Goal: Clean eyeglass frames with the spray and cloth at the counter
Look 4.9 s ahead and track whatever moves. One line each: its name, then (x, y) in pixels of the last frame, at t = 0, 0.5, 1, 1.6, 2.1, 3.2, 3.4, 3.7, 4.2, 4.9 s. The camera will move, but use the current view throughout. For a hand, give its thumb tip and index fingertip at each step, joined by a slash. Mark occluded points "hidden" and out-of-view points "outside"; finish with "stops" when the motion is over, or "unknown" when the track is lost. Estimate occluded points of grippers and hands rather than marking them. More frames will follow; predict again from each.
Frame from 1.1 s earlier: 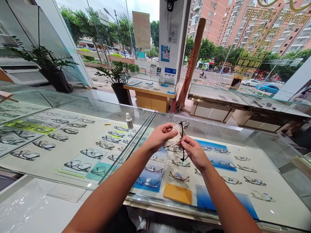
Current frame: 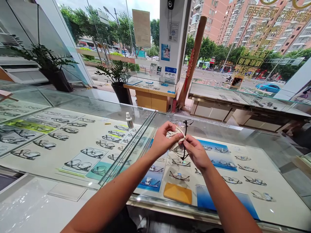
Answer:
left hand: (183, 134)/(174, 133) (183, 134)/(177, 125) (185, 135)/(181, 123) (182, 132)/(178, 133) (181, 130)/(181, 135) (179, 129)/(180, 131) (182, 136)/(181, 129) (183, 134)/(178, 133) (181, 132)/(180, 125) (183, 134)/(179, 128)

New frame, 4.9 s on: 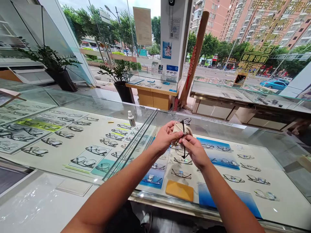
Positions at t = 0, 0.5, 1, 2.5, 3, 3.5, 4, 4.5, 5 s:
black-framed eyeglasses: (183, 138) (182, 137) (183, 138) (186, 134) (186, 129) (184, 128) (187, 134) stops
beige cleaning cloth: (180, 130) (181, 131) (180, 131) (175, 154) (175, 151) (176, 152) (182, 153) (184, 149) (185, 151)
left hand: (184, 132)/(180, 127) (184, 130)/(182, 131) (175, 120)/(180, 130) (181, 140)/(185, 139) (182, 133)/(184, 136) (185, 134)/(184, 139) (188, 138)/(187, 140) (188, 140)/(187, 138) (187, 141)/(188, 139)
right hand: (183, 138)/(180, 143) (182, 138)/(179, 141) (181, 139)/(178, 142) (191, 142)/(191, 141) (192, 134)/(186, 131) (185, 130)/(185, 131) (188, 132)/(188, 134) stops

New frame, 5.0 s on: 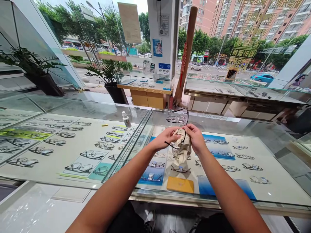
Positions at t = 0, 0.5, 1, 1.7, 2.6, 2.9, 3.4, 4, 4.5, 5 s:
black-framed eyeglasses: (184, 127) (185, 127) (197, 126) (184, 145) (181, 120) (182, 125) (183, 124) (182, 124) (181, 126) (185, 124)
beige cleaning cloth: (182, 146) (181, 145) (176, 141) (171, 152) (174, 136) (179, 138) (179, 136) (178, 136) (176, 133) (179, 133)
left hand: (183, 137)/(184, 134) (184, 133)/(182, 135) (173, 128)/(175, 131) (173, 140)/(166, 143) (178, 129)/(181, 126) (181, 128)/(184, 128) (180, 127)/(183, 132) (181, 126)/(185, 127) (181, 127)/(181, 128) (183, 132)/(184, 132)
right hand: (184, 127)/(184, 129) (185, 125)/(185, 128) (198, 124)/(199, 128) (185, 146)/(189, 146) (179, 120)/(176, 123) (182, 123)/(180, 127) (182, 123)/(179, 126) (180, 124)/(177, 126) (181, 124)/(181, 128) (184, 122)/(184, 126)

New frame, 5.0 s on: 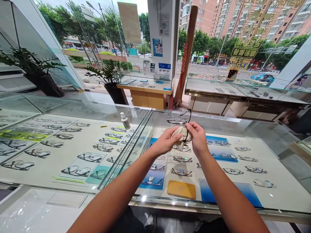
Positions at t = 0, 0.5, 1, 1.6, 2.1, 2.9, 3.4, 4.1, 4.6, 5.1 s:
black-framed eyeglasses: (186, 126) (182, 126) (181, 127) (184, 127) (184, 126) (195, 122) (198, 122) (193, 122) (189, 125) (189, 124)
beige cleaning cloth: (180, 135) (178, 136) (177, 136) (180, 139) (181, 138) (177, 134) (173, 127) (173, 133) (174, 139) (179, 144)
left hand: (185, 134)/(186, 134) (180, 127)/(177, 135) (180, 127)/(178, 135) (181, 133)/(183, 135) (182, 132)/(182, 135) (175, 122)/(180, 129) (163, 114)/(172, 117) (175, 128)/(174, 125) (174, 125)/(179, 128) (183, 134)/(173, 134)
right hand: (186, 124)/(186, 128) (183, 126)/(183, 129) (182, 126)/(181, 128) (184, 125)/(183, 127) (184, 125)/(182, 127) (196, 120)/(194, 120) (196, 119)/(194, 120) (191, 121)/(189, 123) (187, 124)/(185, 126) (187, 124)/(186, 128)

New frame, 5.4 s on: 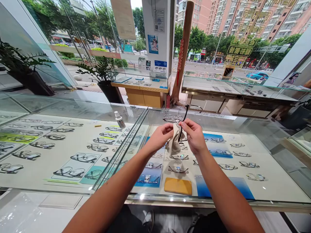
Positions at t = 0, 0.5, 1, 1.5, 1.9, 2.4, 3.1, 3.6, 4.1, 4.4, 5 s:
black-framed eyeglasses: (183, 123) (182, 123) (182, 124) (178, 125) (177, 125) (184, 123) (179, 124) (186, 121) (181, 117) (174, 123) (176, 123)
beige cleaning cloth: (174, 140) (172, 141) (175, 139) (170, 139) (170, 135) (172, 136) (168, 139) (148, 125) (138, 127) (126, 130) (126, 130)
left hand: (181, 132)/(179, 130) (181, 136)/(184, 131) (179, 130)/(183, 130) (176, 126)/(179, 131) (174, 124)/(174, 132) (178, 128)/(180, 130) (170, 120)/(170, 134) (141, 107)/(142, 114) (165, 122)/(155, 105) (175, 130)/(172, 113) (175, 129)/(169, 115)
right hand: (181, 123)/(180, 127) (180, 124)/(178, 127) (181, 123)/(178, 126) (178, 124)/(177, 127) (176, 125)/(176, 128) (184, 120)/(184, 122) (179, 123)/(178, 125) (187, 118)/(185, 119) (189, 120)/(185, 122) (185, 123)/(182, 124) (184, 124)/(184, 118)

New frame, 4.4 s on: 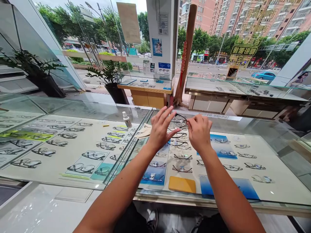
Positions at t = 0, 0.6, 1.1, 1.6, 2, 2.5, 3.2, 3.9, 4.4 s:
black-framed eyeglasses: (179, 122) (181, 122) (180, 113) (191, 78) (193, 80) (193, 80) (201, 81) (202, 82) (204, 82)
left hand: (180, 129)/(176, 112) (180, 128)/(174, 114) (174, 117)/(163, 104) (183, 85)/(163, 62) (184, 86)/(166, 67) (184, 90)/(164, 68) (186, 89)/(172, 70) (188, 88)/(175, 72) (189, 90)/(178, 74)
right hand: (189, 122)/(186, 124) (188, 123)/(188, 117) (188, 117)/(196, 105) (205, 87)/(220, 69) (204, 88)/(219, 71) (205, 89)/(224, 71) (210, 89)/(237, 73) (211, 88)/(239, 72) (211, 89)/(240, 72)

